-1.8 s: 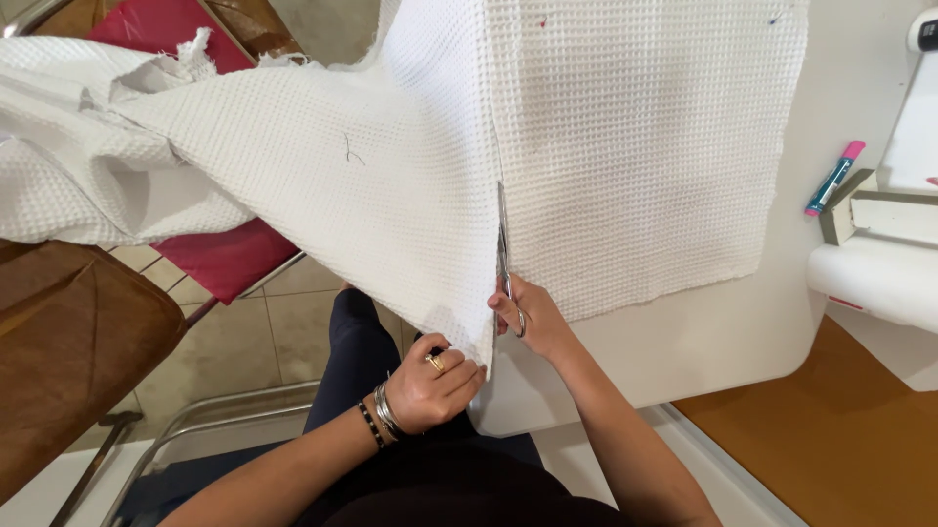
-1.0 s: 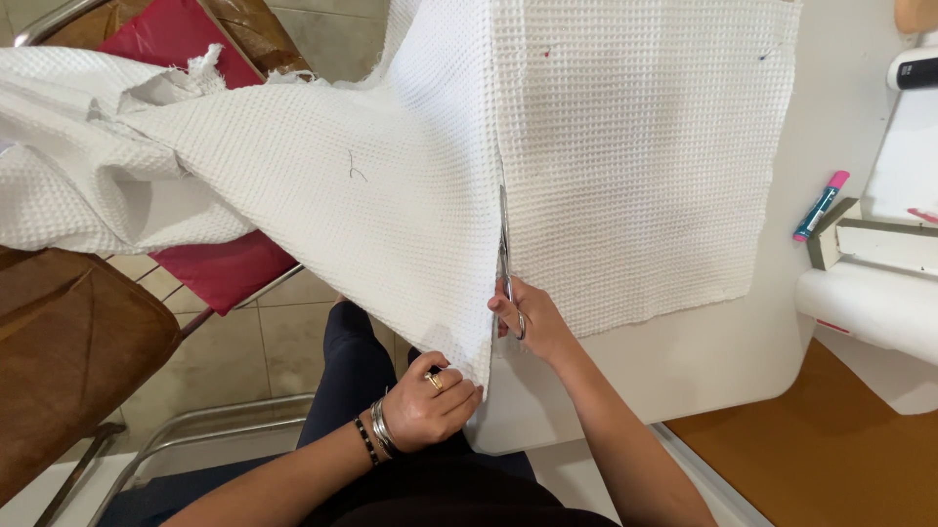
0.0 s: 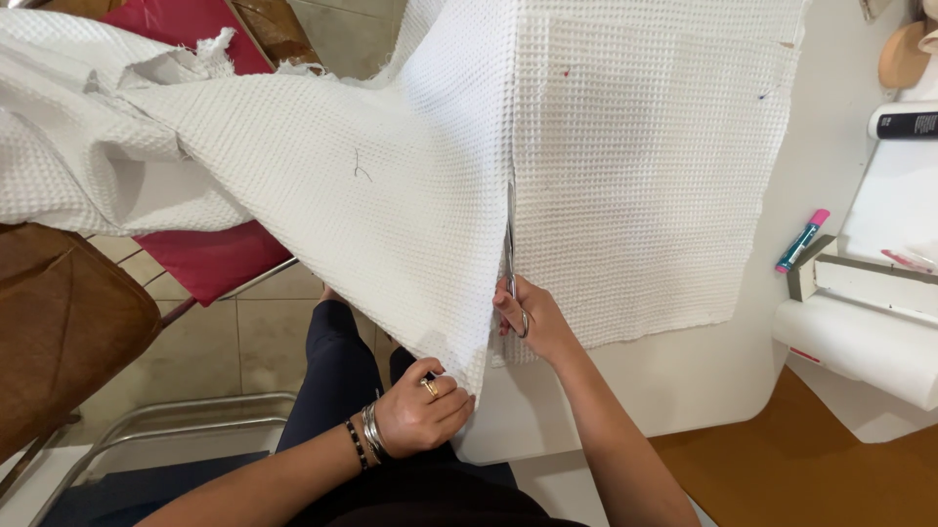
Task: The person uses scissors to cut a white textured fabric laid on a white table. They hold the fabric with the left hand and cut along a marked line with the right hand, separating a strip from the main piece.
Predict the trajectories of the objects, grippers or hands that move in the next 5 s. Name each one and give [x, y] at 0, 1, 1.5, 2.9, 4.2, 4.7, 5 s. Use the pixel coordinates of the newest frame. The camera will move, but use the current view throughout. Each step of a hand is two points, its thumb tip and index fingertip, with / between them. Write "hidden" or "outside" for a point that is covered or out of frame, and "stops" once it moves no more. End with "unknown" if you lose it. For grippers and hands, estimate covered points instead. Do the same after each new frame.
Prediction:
metal scissors: [510, 258] [510, 259] [508, 246] [506, 212] [510, 173] stops
large white waffle-weave fabric: [437, 173] [433, 169] [433, 165] [437, 151] stops
left hand: [467, 400]/[469, 399] [465, 394]/[460, 396] [458, 391]/[448, 396] [454, 376]/[434, 385] stops
right hand: [492, 292]/[501, 310] [485, 289]/[500, 308] [486, 275]/[494, 292] [486, 243]/[495, 264] [482, 207]/[496, 228] [491, 216]/[499, 238] [490, 210]/[497, 229]

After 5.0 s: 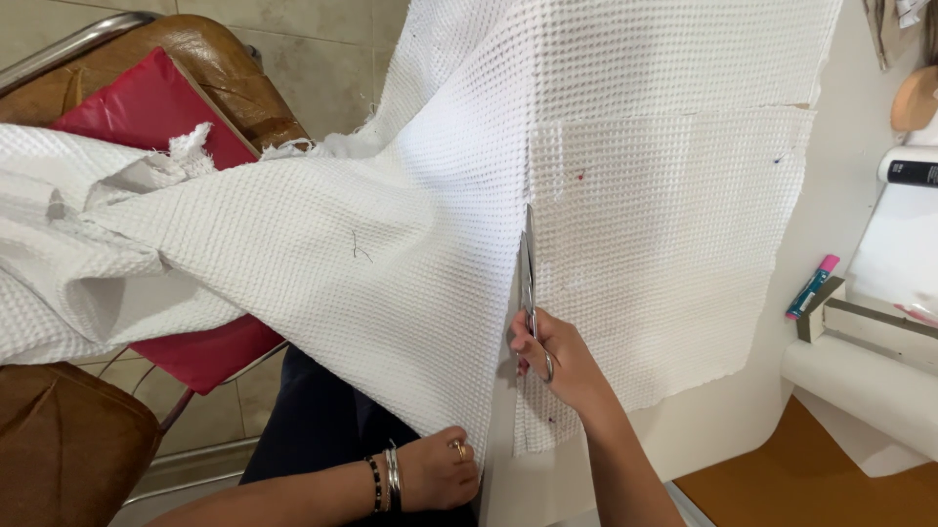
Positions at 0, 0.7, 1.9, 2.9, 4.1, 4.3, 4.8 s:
metal scissors: [529, 291] [530, 302] [522, 274] [523, 258] [524, 241] [525, 219] [525, 218]
large white waffle-weave fabric: [444, 231] [444, 186] [438, 182] [440, 175] [438, 162] stops
left hand: [475, 476]/[463, 484] [494, 235]/[490, 209] [489, 233]/[490, 237] [468, 226]/[483, 232] stops
right hand: [511, 334]/[518, 347] [506, 351]/[516, 356] [496, 317]/[505, 329] [511, 304]/[515, 319] [513, 286]/[516, 307] [500, 263]/[509, 281] [497, 261]/[512, 281]

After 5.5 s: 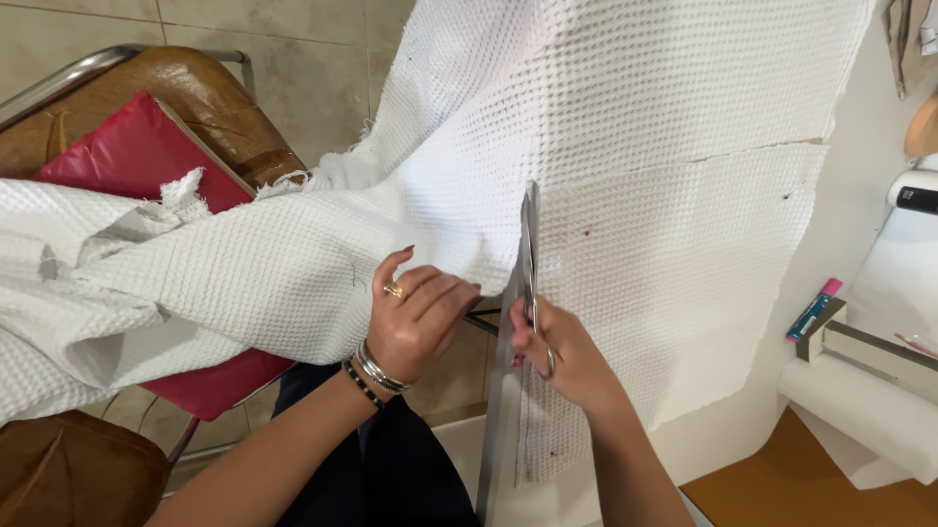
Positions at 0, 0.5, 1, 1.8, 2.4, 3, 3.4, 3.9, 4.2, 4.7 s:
metal scissors: [531, 278] [601, 348] outside outside outside outside outside [229, 286] [464, 230] [484, 248]
large white waffle-weave fabric: [444, 212] [435, 193] [436, 163] [436, 163] [436, 163] [436, 163] [436, 163] [436, 163] [474, 135] [464, 125]
left hand: [474, 292]/[474, 287] [459, 282]/[476, 265] outside outside unknown
right hand: [507, 331]/[516, 339] [546, 386]/[552, 386] outside outside outside outside outside [115, 243]/[151, 297] [407, 196]/[401, 244] [447, 245]/[464, 276]

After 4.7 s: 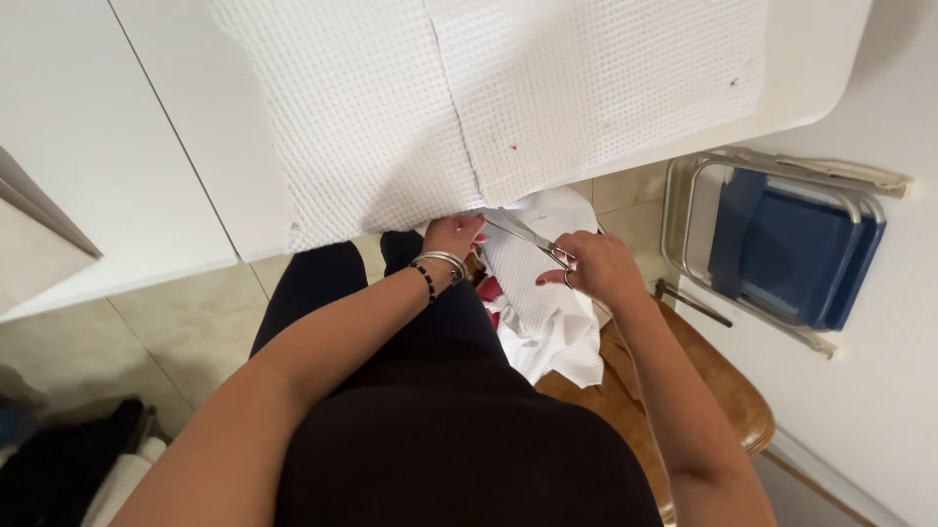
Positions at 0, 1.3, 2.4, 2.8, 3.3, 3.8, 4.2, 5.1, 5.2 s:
metal scissors: [539, 243] [529, 257] [511, 253] [511, 254] [505, 253] [497, 246] stops
right hand: [540, 283]/[558, 259] [525, 298]/[530, 278] [502, 294]/[515, 275] [501, 296]/[517, 275] [499, 293]/[514, 273] [486, 293]/[497, 285] stops

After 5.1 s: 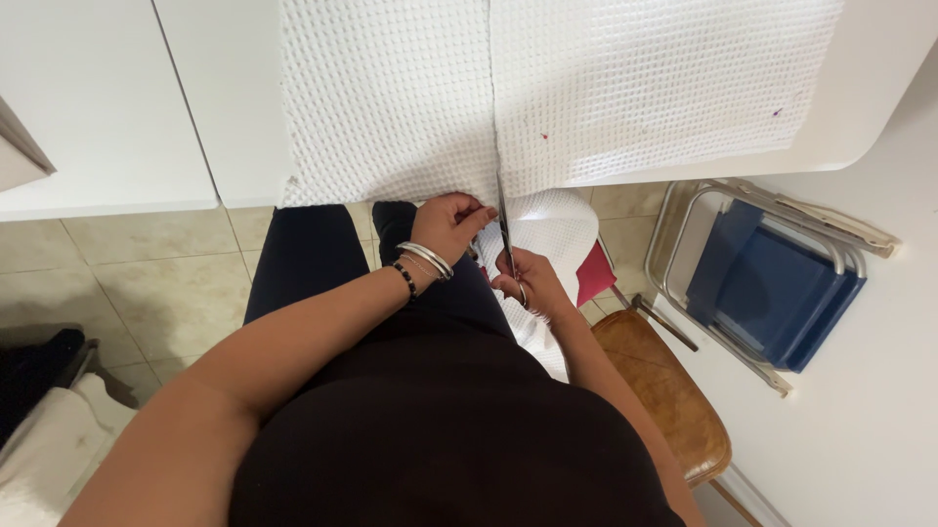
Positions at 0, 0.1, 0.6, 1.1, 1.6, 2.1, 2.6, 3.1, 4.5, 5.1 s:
metal scissors: [507, 244] [507, 245] [508, 242] [505, 231] [505, 226] [503, 211] [507, 200] [504, 189] [499, 144] [501, 144]
right hand: [487, 283]/[503, 280] [487, 283]/[504, 280] [488, 281]/[502, 279] [482, 268]/[497, 266] [482, 263]/[496, 263] [485, 250]/[496, 256] [489, 246]/[503, 251] [483, 234]/[500, 241] [476, 191]/[494, 203] [476, 186]/[496, 201]

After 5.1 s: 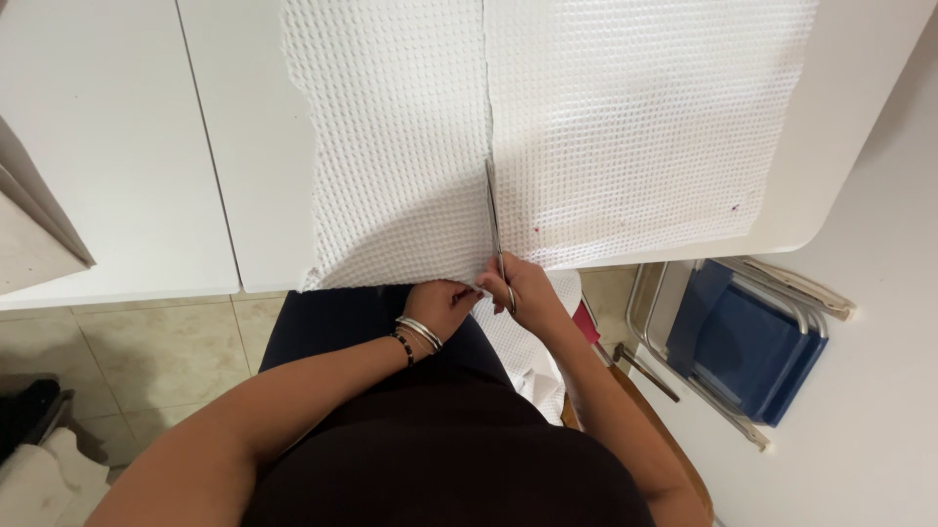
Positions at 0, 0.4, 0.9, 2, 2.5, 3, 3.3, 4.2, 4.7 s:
metal scissors: [497, 237] [497, 217] [497, 200] [496, 179] [500, 184] [493, 157] [492, 160] [489, 136] [489, 111]
left hand: [479, 289]/[468, 306] [477, 289]/[468, 304] [477, 286]/[464, 304] [478, 283]/[461, 299] [478, 282]/[460, 299] [477, 282]/[460, 297] [475, 283]/[458, 298] [474, 278]/[453, 300] [472, 274]/[448, 302]
right hand: [475, 275]/[492, 285] [478, 259]/[493, 270] [476, 246]/[490, 258] [477, 223]/[490, 237] [486, 221]/[494, 234] [474, 202]/[485, 217] [472, 205]/[487, 219] [468, 177]/[483, 197] [466, 158]/[484, 178]

